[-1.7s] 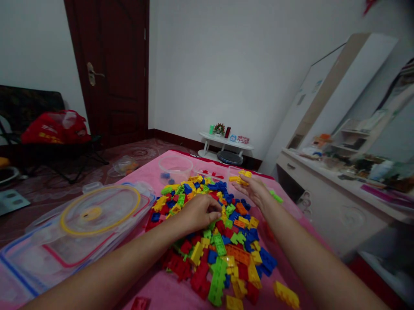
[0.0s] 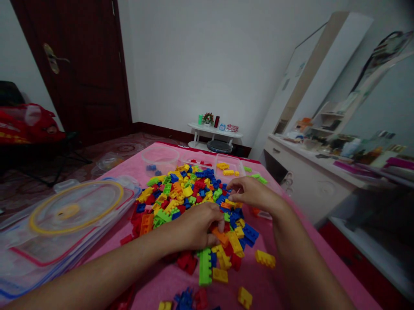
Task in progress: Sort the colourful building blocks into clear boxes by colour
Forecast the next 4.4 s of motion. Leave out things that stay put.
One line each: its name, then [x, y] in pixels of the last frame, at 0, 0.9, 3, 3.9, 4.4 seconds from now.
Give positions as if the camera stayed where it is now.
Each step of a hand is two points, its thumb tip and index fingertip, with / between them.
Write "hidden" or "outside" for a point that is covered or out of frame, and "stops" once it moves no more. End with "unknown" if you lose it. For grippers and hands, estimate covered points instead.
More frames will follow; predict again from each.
long orange block: [221, 236] [182, 182] hidden hidden hidden
left hand: [218, 242]/[222, 234] [183, 188]/[185, 178] [200, 187]/[203, 184] [192, 178]/[194, 175] [187, 172]/[191, 169]
right hand: [232, 198]/[228, 192] [231, 207]/[228, 208] unknown

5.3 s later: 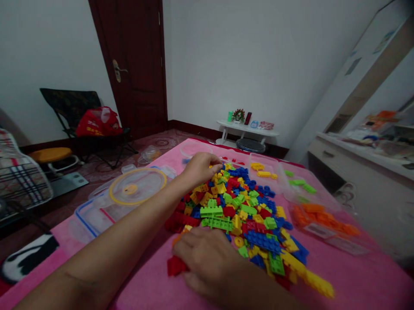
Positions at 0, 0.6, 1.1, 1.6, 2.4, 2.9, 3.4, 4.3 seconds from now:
bunch of red blocks: [177, 263] [248, 193] [257, 189] [266, 188] [247, 201] [253, 157] [235, 160] [235, 160]
bunch of blue blocks: [263, 242] [263, 242] [263, 242] [263, 242] [263, 242] [263, 242] [263, 242] [266, 252]
left hand: [220, 166]/[223, 165] [195, 198]/[197, 185] [228, 189]/[229, 186] [194, 204]/[200, 193] [255, 189]/[262, 192] [227, 173]/[231, 169] [235, 192]/[237, 191] [260, 251]/[256, 244]
right hand: [187, 262]/[181, 255] [244, 178]/[241, 174] [254, 174]/[250, 170] [262, 171]/[261, 168] [249, 172]/[242, 180] [254, 145]/[251, 151] [245, 159]/[248, 160] [263, 185]/[259, 181]

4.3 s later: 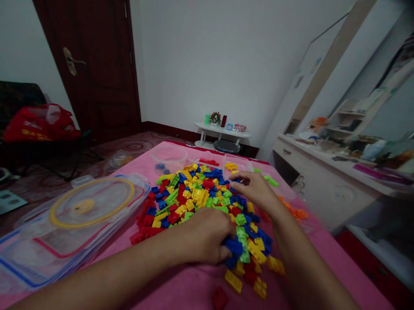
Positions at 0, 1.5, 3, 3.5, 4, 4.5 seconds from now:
bunch of blue blocks: [233, 249] [190, 177] [197, 175] [167, 169] stops
bunch of green blocks: [189, 231] [189, 231] [189, 231] [189, 231] [182, 230] [229, 195]
left hand: [230, 249]/[226, 242] [194, 169]/[195, 168] [201, 163]/[204, 163] [188, 155]/[187, 150] [209, 174]/[210, 177] [209, 214]/[216, 203]
right hand: [232, 184]/[229, 180] [232, 192]/[224, 178] [230, 167]/[229, 163] [221, 181]/[217, 180] [186, 240]/[183, 230] [229, 201]/[231, 195]

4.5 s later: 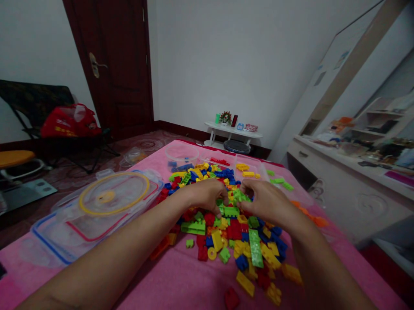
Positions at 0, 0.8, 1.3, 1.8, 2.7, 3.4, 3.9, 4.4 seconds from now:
bunch of green blocks: [242, 196] [241, 175] [249, 175] [275, 179] stops
bunch of green blocks: hidden hidden hidden [194, 227] [194, 223] [238, 196] [227, 203] [236, 200]
left hand: [220, 214]/[228, 204] [234, 169]/[236, 165] [237, 181]/[241, 164] [234, 182]/[239, 177] [217, 158]/[221, 157] [223, 172]/[227, 171] [210, 192]/[215, 188] [206, 204]/[212, 201]
right hand: [242, 203]/[244, 197] [238, 180]/[236, 178] [254, 167]/[253, 166] unknown

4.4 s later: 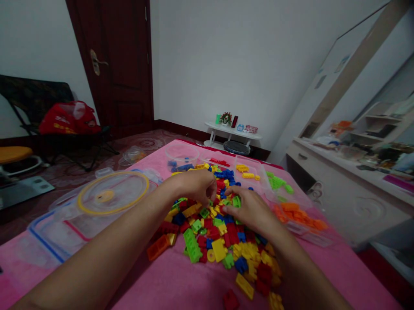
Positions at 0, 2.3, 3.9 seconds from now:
bunch of green blocks: [235, 201] [285, 188] [285, 188]
left hand: [206, 205]/[212, 202] [224, 171]/[226, 171] [205, 197]/[211, 189]
right hand: [224, 207]/[223, 198] [282, 169]/[283, 177] [244, 176]/[242, 176]

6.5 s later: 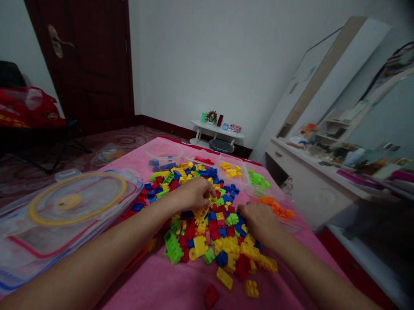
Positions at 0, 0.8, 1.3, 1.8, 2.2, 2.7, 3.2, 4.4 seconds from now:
bunch of yellow blocks: [246, 217] [232, 202] [214, 205] [235, 157] [229, 166] stops
bunch of blue blocks: hidden [253, 239] [253, 239] [253, 239] [253, 239] [253, 239] [244, 229] [210, 178]
left hand: [208, 204]/[214, 199] [212, 187]/[216, 182] [216, 180]/[218, 176] [211, 167]/[213, 167] [214, 176]/[217, 174] outside/[247, 291] [224, 270]/[225, 275] [211, 179]/[216, 174]
right hand: [249, 213]/[244, 213] [226, 203]/[223, 198] [210, 191]/[211, 195] [232, 161]/[233, 165] [237, 202]/[238, 206] [255, 255]/[252, 216] [243, 234]/[241, 224] [210, 188]/[216, 178]

